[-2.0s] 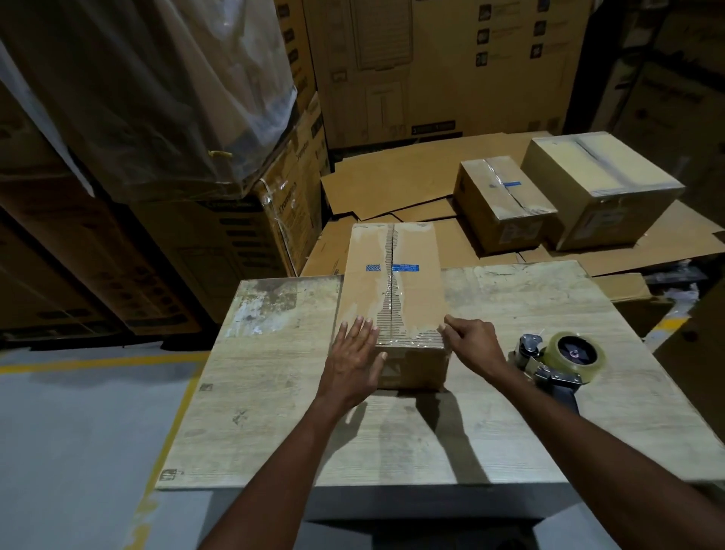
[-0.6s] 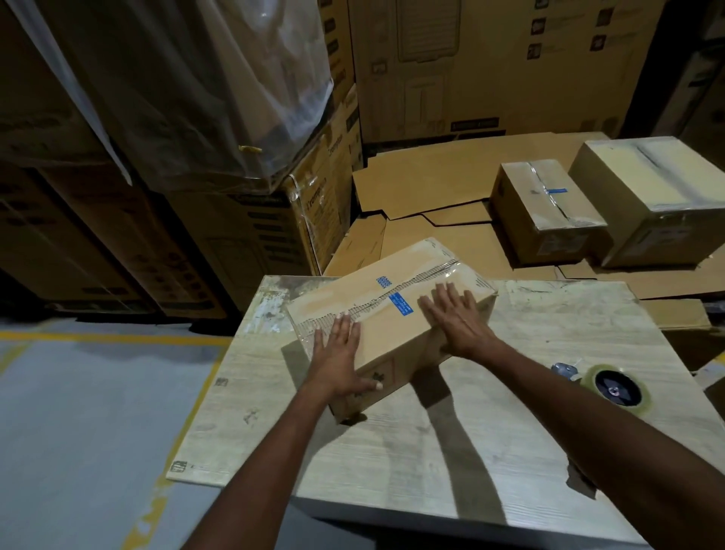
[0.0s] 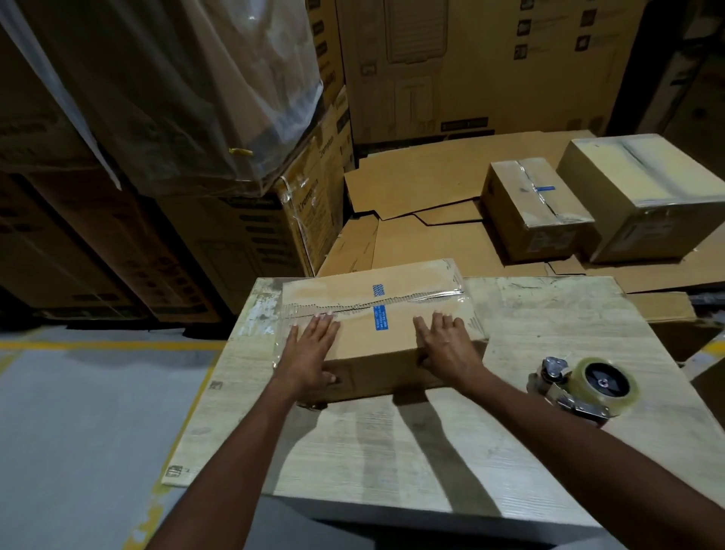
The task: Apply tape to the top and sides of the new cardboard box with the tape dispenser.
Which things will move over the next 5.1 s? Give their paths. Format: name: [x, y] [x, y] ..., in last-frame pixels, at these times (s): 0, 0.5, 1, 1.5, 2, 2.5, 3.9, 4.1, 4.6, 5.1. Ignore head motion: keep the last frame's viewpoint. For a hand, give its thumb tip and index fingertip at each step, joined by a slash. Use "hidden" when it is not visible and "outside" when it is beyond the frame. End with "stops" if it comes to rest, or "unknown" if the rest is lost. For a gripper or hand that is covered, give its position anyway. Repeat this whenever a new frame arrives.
long brown cardboard box with blue label: [381, 327] [372, 332] [361, 334] [357, 337] [370, 334] [416, 320] [462, 314] [465, 313] [460, 310] [454, 314]
handheld tape dispenser with clear tape roll: [585, 394] [585, 394] [585, 394] [585, 394] [585, 394] [585, 394] [584, 402] [583, 400] [592, 399] [603, 354]
left hand: [336, 376]/[334, 316] [393, 378]/[387, 317] [345, 372]/[363, 320] [404, 414]/[386, 332] [417, 408]/[391, 337] [363, 378]/[377, 335] [483, 351]/[447, 328] [479, 353]/[445, 328] [472, 363]/[442, 328] [467, 357]/[448, 329]
right hand: [423, 360]/[423, 314] [452, 375]/[435, 307] [413, 398]/[414, 335] [440, 329]/[436, 306] [450, 318]/[454, 317] [462, 366]/[470, 362] [617, 420]/[590, 444] [607, 417]/[566, 428] [605, 404]/[577, 414] [617, 363]/[588, 388]

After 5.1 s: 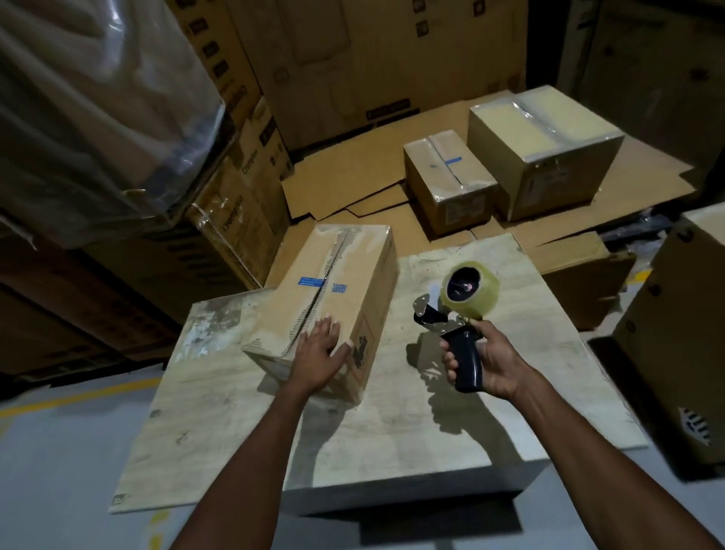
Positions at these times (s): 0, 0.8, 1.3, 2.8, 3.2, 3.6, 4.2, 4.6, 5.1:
long brown cardboard box with blue label: [325, 306] [295, 327] stops
handheld tape dispenser with clear tape roll: [459, 315] [273, 287] [250, 281] [246, 308] [247, 326] [243, 337] [250, 343] [247, 344] [243, 348]
left hand: [348, 342]/[335, 319] [261, 306]/[266, 310] [260, 315]/[259, 309] [258, 337]/[258, 334] [233, 328]/[227, 337] [240, 335]/[237, 346] [245, 338]/[247, 341] [246, 347]/[247, 337] [245, 378]/[249, 337]
right hand: [464, 321]/[441, 349] [317, 284]/[306, 327] [298, 277]/[292, 318] [288, 297]/[299, 340] [288, 310]/[302, 352] [284, 325]/[302, 361] [287, 332]/[308, 359] [286, 333]/[308, 365] [286, 333]/[309, 374]

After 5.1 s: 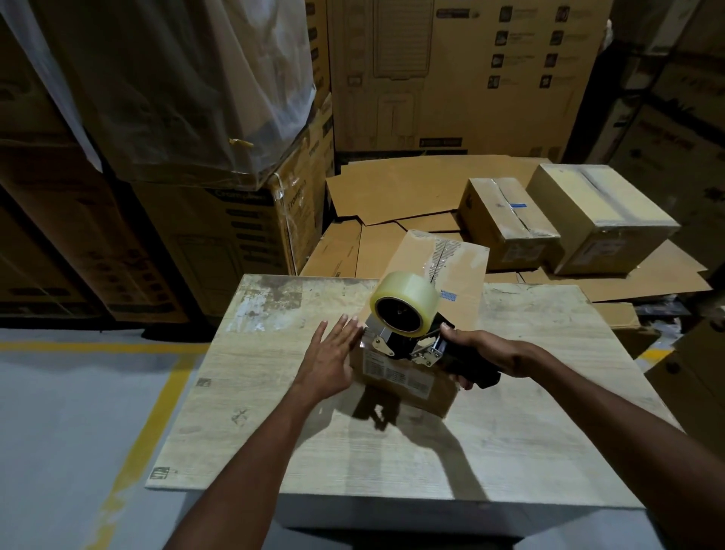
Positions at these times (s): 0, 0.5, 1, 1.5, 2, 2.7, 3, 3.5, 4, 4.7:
long brown cardboard box with blue label: [420, 323] [433, 323] [435, 321] [443, 322] [455, 322] [471, 319] [469, 320] [472, 313] [467, 309] [463, 307]
handheld tape dispenser with clear tape roll: [412, 331] [419, 332] [459, 344] [468, 349] [492, 357] [512, 375] [535, 393] [530, 386] [554, 394] [570, 387]
left hand: [350, 364]/[359, 321] [349, 358]/[361, 319] [348, 361]/[361, 319] [356, 369]/[372, 323] [421, 338]/[370, 341] [429, 350]/[372, 338] [424, 349]/[367, 341] [430, 346]/[369, 338] [425, 344]/[371, 333] [421, 344]/[370, 333]
right hand: [441, 326]/[450, 373] [447, 325]/[459, 372] [492, 344]/[491, 387] [502, 342]/[503, 388] [531, 355]/[522, 404] [553, 380]/[538, 427] [575, 399]/[555, 446] [555, 392]/[536, 439] [565, 400]/[546, 434] [584, 398]/[549, 405]

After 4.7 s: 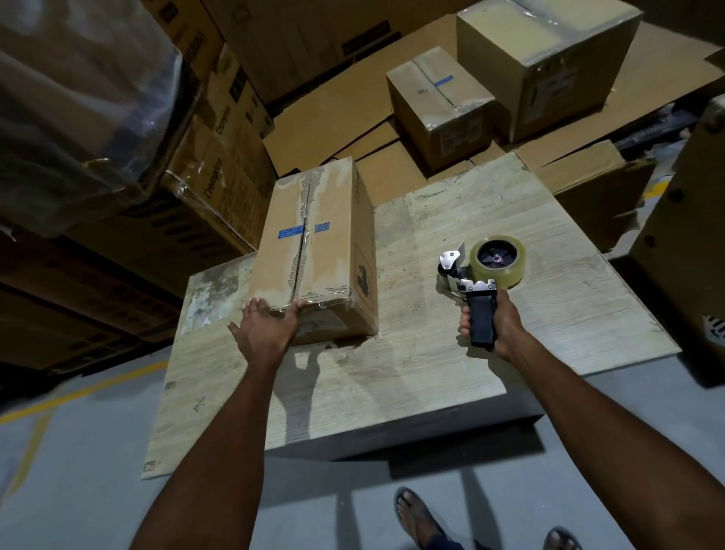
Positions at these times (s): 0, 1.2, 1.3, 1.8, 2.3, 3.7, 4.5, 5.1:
long brown cardboard box with blue label: [315, 249] [305, 248] [306, 247] [303, 248] [303, 248] [293, 253] stops
left hand: [299, 299]/[259, 304] [307, 299]/[309, 276] [307, 299]/[308, 275] [309, 304]/[308, 276] [308, 306]/[308, 278] [287, 309]/[284, 288] [274, 315]/[274, 290] [270, 317]/[265, 293]
right hand: [499, 287]/[463, 307] [353, 293]/[358, 269] [352, 295]/[358, 271] [353, 300]/[357, 280] [343, 310]/[356, 281] [319, 302]/[323, 281] [305, 310]/[314, 281] [284, 309]/[293, 285]

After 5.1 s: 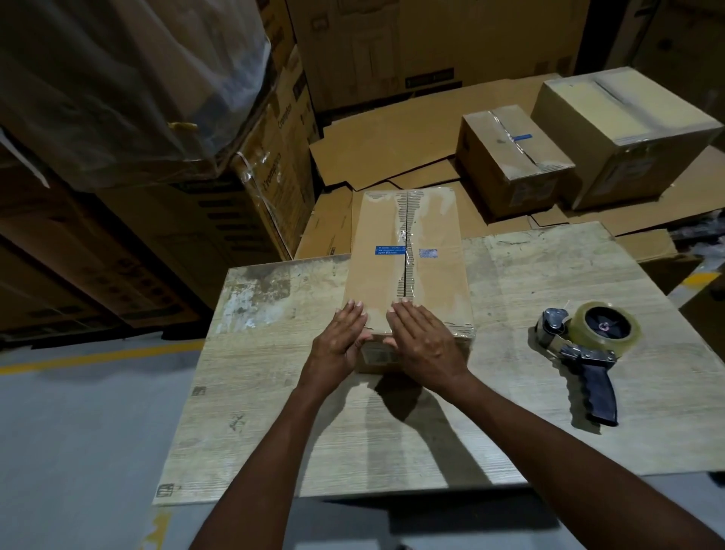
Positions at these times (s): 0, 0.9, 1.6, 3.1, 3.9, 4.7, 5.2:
long brown cardboard box with blue label: [408, 277] [401, 284] [403, 283] [407, 280] [406, 282] [402, 279] [443, 225]
left hand: [363, 339]/[365, 312] [341, 338]/[326, 320] [349, 350]/[344, 335] [331, 364]/[354, 322] [356, 324]/[357, 312] [382, 257]/[358, 240] [424, 207]/[383, 182]
right hand: [389, 335]/[396, 310] [383, 327]/[386, 302] [387, 324]/[386, 297] [439, 348]/[426, 328] [462, 307]/[462, 288] [421, 260]/[439, 240] [466, 211]/[489, 178]

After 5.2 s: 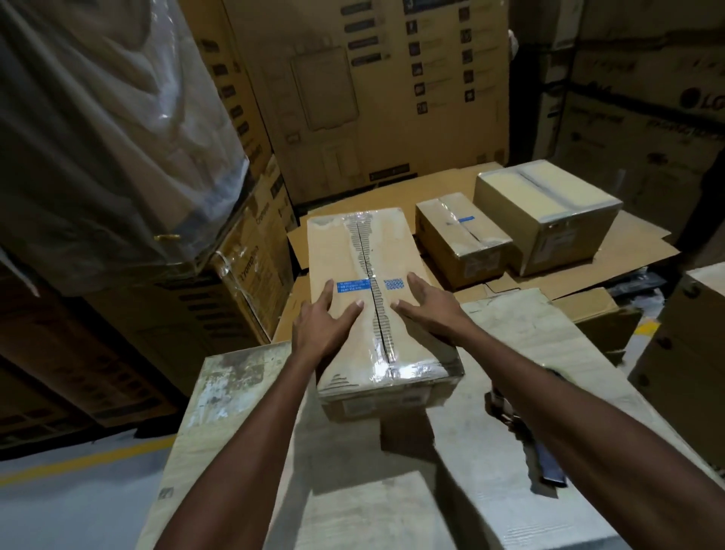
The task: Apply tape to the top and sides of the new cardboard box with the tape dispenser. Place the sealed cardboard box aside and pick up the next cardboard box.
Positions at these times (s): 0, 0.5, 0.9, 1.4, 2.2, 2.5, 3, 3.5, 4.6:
long brown cardboard box with blue label: [378, 311] [674, 295] outside outside [575, 159] [525, 143] [493, 164] [493, 166] [626, 163]
left hand: [359, 299]/[328, 279] [557, 254]/[494, 237] [654, 216]/[599, 209] [656, 200]/[585, 199] [529, 167]/[488, 163] [492, 158]/[458, 155] [467, 184]/[440, 182] [468, 187]/[443, 185] outside/[713, 254]
right hand: [393, 299]/[412, 270] [584, 255]/[587, 223] [671, 219]/[669, 197] [672, 199]/[663, 182] [554, 167]/[545, 156] [511, 154]/[508, 147] [487, 177]/[485, 175] [487, 183]/[485, 178] outside

